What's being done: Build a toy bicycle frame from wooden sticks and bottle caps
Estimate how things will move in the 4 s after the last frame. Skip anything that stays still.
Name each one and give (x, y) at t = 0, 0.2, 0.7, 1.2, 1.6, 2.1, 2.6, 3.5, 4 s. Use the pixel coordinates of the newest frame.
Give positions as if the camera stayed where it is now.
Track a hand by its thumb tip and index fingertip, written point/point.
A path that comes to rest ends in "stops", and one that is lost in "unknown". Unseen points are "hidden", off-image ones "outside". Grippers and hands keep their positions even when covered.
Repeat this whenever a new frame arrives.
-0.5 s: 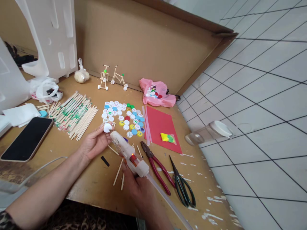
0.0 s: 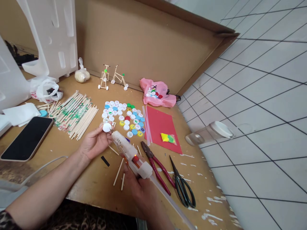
left hand: (108, 122)/(110, 118) (108, 125)/(111, 118) (109, 125)/(110, 119) (109, 126)/(110, 120) (111, 127)/(111, 124) stops
right hand: (125, 163)/(122, 153) (124, 162)/(120, 152) (125, 163)/(121, 154) (125, 162)/(118, 154) (124, 162)/(121, 155) (126, 162)/(119, 156) (127, 163)/(121, 157) (125, 164)/(123, 162) (126, 164)/(123, 167)

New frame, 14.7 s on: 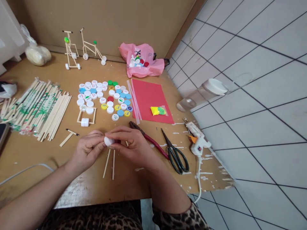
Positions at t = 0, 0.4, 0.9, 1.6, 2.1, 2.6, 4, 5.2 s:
white bottle cap wheel: (109, 141) (108, 140) (108, 139) (109, 140) (109, 139) (107, 139) (108, 130) (100, 137)
wooden stick axle with a white cap wheel: hidden hidden hidden hidden hidden hidden (97, 132) (90, 138)
left hand: (110, 142)/(115, 146) (110, 142)/(114, 147) (110, 139)/(110, 147) (114, 140)/(103, 151) (114, 141)/(104, 149) (113, 141)/(102, 148) (97, 139)/(98, 125) (90, 139)/(93, 132)
right hand: (106, 143)/(100, 138) (105, 142)/(99, 138) (105, 142)/(101, 135) (106, 142)/(100, 140) (105, 142)/(100, 137) (105, 143)/(100, 137) (105, 134)/(103, 126) (98, 140)/(97, 136)

